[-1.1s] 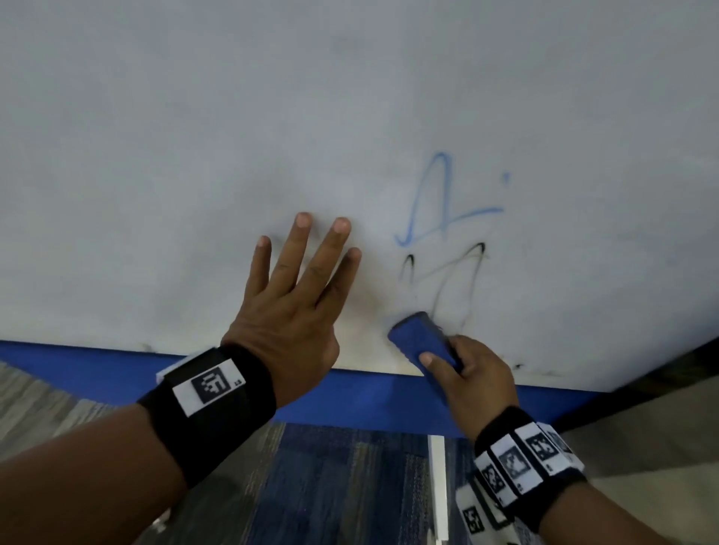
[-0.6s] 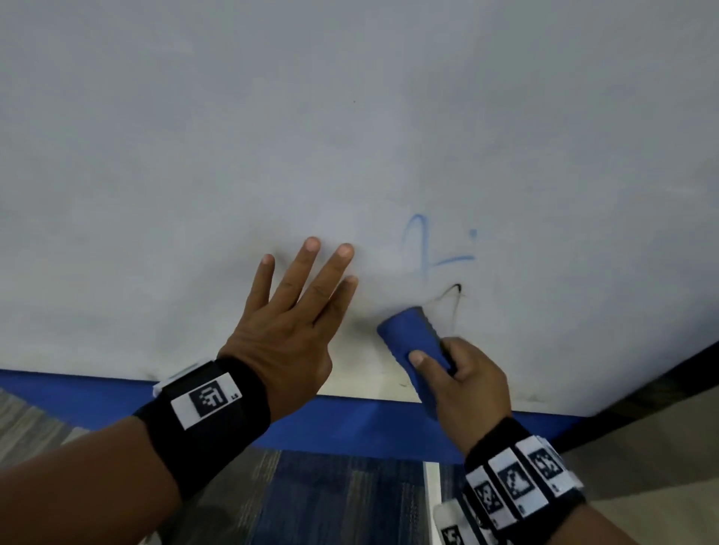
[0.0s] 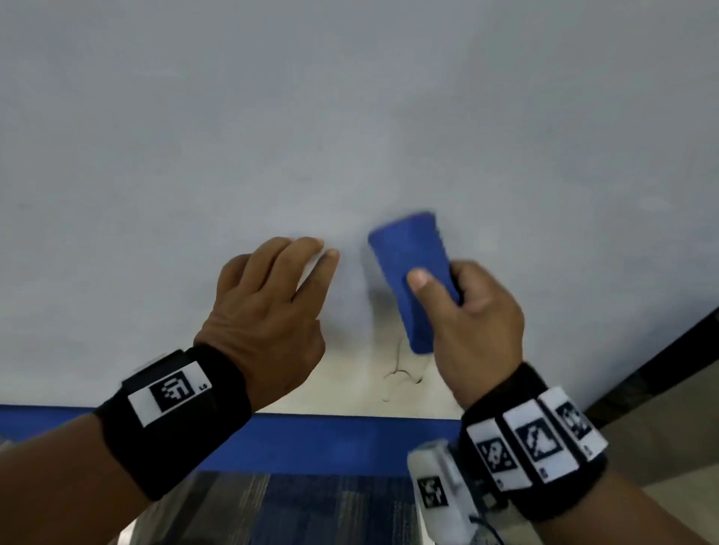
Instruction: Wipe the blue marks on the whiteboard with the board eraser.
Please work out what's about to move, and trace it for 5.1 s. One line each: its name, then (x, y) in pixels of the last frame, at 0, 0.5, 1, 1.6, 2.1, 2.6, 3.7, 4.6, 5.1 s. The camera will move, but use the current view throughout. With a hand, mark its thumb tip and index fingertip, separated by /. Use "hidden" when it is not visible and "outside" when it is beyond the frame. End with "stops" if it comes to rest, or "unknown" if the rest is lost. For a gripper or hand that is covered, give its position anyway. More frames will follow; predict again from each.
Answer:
blue board eraser: (416, 275) (423, 297) (442, 287) (459, 307) (455, 355) (432, 403) (409, 367) (408, 400) (369, 407)
left hand: (301, 324)/(316, 257) (312, 320)/(318, 258) (323, 316)/(329, 254) (340, 334)/(353, 280) (337, 347)/(353, 288) (343, 354)/(357, 287) (332, 360)/(352, 296) (325, 380)/(343, 319) (326, 381)/(343, 321)
right hand: (421, 272)/(437, 304) (425, 292)/(448, 323) (448, 284)/(464, 309) (459, 310)/(467, 326) (455, 358)/(464, 372) (433, 408)/(444, 418) (413, 370)/(428, 385) (408, 402)/(424, 420) (370, 416)/(383, 420)

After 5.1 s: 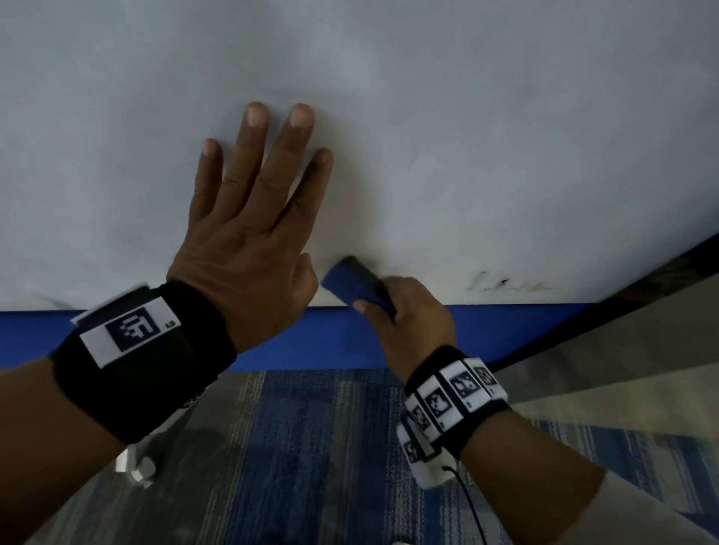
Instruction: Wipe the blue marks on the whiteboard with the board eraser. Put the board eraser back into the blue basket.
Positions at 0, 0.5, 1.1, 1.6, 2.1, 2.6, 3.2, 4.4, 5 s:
blue board eraser: (361, 290) (456, 298) (434, 199) hidden hidden hidden hidden hidden outside
left hand: (294, 252)/(309, 147) (296, 255)/(308, 152) (274, 235)/(291, 135) unknown
right hand: (361, 301)/(379, 305) (456, 303)/(466, 300) (433, 203)/(446, 232) unknown

